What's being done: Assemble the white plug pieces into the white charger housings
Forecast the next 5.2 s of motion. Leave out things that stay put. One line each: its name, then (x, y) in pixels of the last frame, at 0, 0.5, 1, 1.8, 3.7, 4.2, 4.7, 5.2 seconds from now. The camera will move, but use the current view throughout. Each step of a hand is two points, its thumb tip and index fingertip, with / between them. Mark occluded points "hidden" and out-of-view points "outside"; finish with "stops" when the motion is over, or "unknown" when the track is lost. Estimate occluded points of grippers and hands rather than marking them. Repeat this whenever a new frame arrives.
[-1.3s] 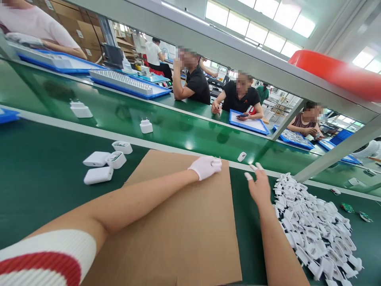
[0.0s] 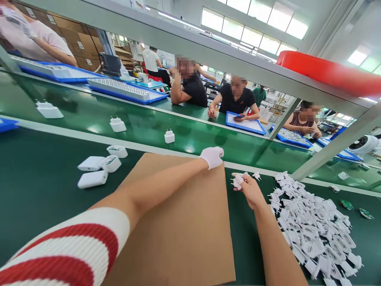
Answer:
white charger housing: (220, 154) (209, 180) (204, 174) (198, 177) (169, 142) stops
white plug piece: (238, 182) (229, 183) (219, 182) (201, 176) (169, 137) stops
white charger housing: (117, 151) (117, 151) (117, 151) (117, 151) (122, 152) (166, 167) (211, 182) (211, 181)
white plug piece: hidden (246, 176) (246, 176) (246, 176) (227, 182) (229, 179) (230, 178) (222, 183)
left hand: (218, 161)/(221, 158) (210, 187)/(212, 180) (214, 186)/(212, 180) (219, 187)/(216, 185) (129, 157)/(121, 151) (176, 160)/(174, 166) (207, 184)/(218, 174) (216, 187)/(217, 182)
right hand: (235, 176)/(233, 176) (226, 184)/(228, 176) (227, 196)/(225, 187) (219, 182)/(215, 180) (228, 182)/(225, 180) (226, 178)/(227, 174) (226, 178)/(229, 174) (221, 182)/(222, 178)

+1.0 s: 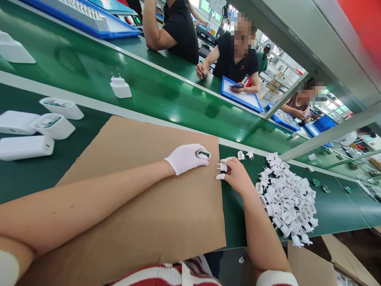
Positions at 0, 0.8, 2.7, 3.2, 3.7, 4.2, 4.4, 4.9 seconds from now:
white charger housing: (203, 155) (193, 161) (148, 101) stops
white plug piece: (223, 167) (201, 160) (147, 91) stops
white charger housing: (62, 108) (62, 108) (71, 109) (147, 138) (204, 159) (204, 158) (205, 160) (204, 162)
white plug piece: (240, 155) (240, 155) (222, 161) (226, 159) (228, 158) (217, 162) (211, 157) (208, 160)
left hand: (206, 162)/(205, 156) (213, 165)/(209, 162) (87, 117)/(69, 107) (160, 130)/(158, 138) (199, 161)/(213, 152) (209, 165)/(210, 159) (211, 166)/(209, 161) (213, 164)/(213, 161)
right hand: (220, 173)/(219, 164) (213, 160)/(209, 157) (222, 160)/(219, 157) (221, 156)/(221, 151) (222, 156)/(224, 152) (215, 160)/(216, 156) (217, 157)/(215, 152) (218, 164)/(211, 164)

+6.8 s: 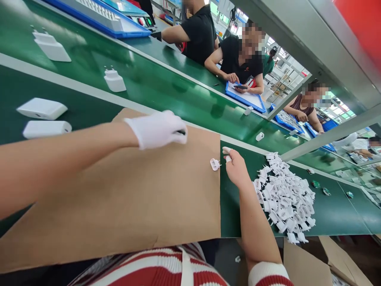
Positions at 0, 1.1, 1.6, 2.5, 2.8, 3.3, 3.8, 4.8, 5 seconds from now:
white charger housing: hidden (205, 144) (202, 144) (199, 142) (201, 144) (206, 145) (177, 102) (186, 91) (186, 91)
white plug piece: (215, 164) (209, 165) (213, 146) (210, 145) (212, 147) (214, 148) (177, 97) (169, 86) (169, 86)
white charger housing: (260, 137) (260, 137) (260, 137) (260, 137) (260, 137) (260, 137) (260, 137) (214, 147) (216, 151)
white plug piece: hidden hidden hidden hidden hidden hidden (248, 175) (227, 154) (223, 153)
right hand: (226, 161)/(219, 150) (213, 171)/(207, 166) (220, 147)/(217, 143) (218, 149)/(213, 148) (218, 149)/(213, 149) (220, 150)/(219, 144) (255, 183)/(244, 176) (232, 151)/(230, 151) (230, 149)/(229, 148)

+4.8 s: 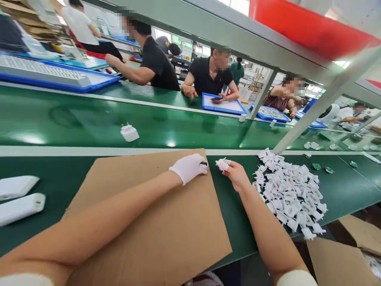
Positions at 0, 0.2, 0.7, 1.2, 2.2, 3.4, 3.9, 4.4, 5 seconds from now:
white charger housing: (202, 164) (208, 166) (210, 166) (205, 165) (209, 161) outside stops
white plug piece: (223, 164) (219, 164) (220, 171) (208, 165) hidden outside stops
white charger housing: (17, 187) (17, 187) (17, 187) (17, 187) (17, 187) (17, 187) outside (90, 178) (177, 169)
white plug piece: hidden hidden hidden hidden hidden (244, 173) (242, 170) (221, 162) (199, 168)
left hand: (205, 168)/(204, 168) (210, 173)/(209, 168) (210, 174)/(209, 168) (211, 173)/(209, 170) (206, 160)/(200, 161) (193, 149)/(191, 138) (67, 164)/(23, 173) (113, 151)/(117, 140) (189, 174)/(192, 160)
right hand: (218, 163)/(219, 163) (217, 162)/(217, 160) (216, 174)/(216, 171) (216, 166)/(212, 160) (216, 164)/(215, 155) (245, 177)/(239, 172) (246, 171)/(241, 169) (214, 165)/(224, 160) (205, 173)/(202, 162)

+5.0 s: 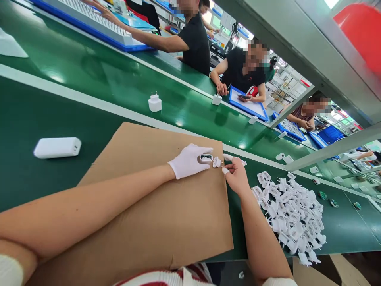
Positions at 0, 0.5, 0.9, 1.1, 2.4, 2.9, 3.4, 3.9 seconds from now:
white charger housing: (205, 158) (203, 157) (204, 161) (204, 161) (142, 113) stops
white plug piece: (217, 162) (222, 164) (218, 160) (211, 161) (140, 104) stops
white charger housing: (57, 148) (57, 148) (57, 148) (57, 148) hidden hidden (189, 149) (205, 160)
white plug piece: (244, 163) (244, 163) (244, 163) (244, 163) (238, 165) (236, 161) (222, 160) (217, 163)
left hand: (207, 164)/(212, 152) (208, 162)/(210, 157) (211, 168)/(211, 161) (213, 168)/(212, 162) (150, 117)/(127, 99) unknown
right hand: (222, 169)/(221, 157) (221, 166)/(218, 162) (220, 159)/(220, 156) (218, 163)/(212, 159) (244, 171)/(239, 166) (236, 164)/(235, 160) (221, 160)/(220, 159) (214, 162)/(214, 159)

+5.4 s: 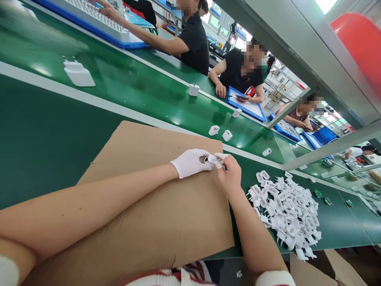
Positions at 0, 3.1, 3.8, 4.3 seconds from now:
white charger housing: (206, 160) (138, 88) stops
white plug piece: (214, 160) (136, 80) stops
white charger housing: (267, 152) (267, 152) (231, 135) (231, 134)
white plug piece: hidden (258, 175) (240, 168) (218, 194)
right hand: (220, 163)/(214, 160) (261, 180)/(257, 175) (242, 177)/(236, 163) (227, 204)/(218, 196)

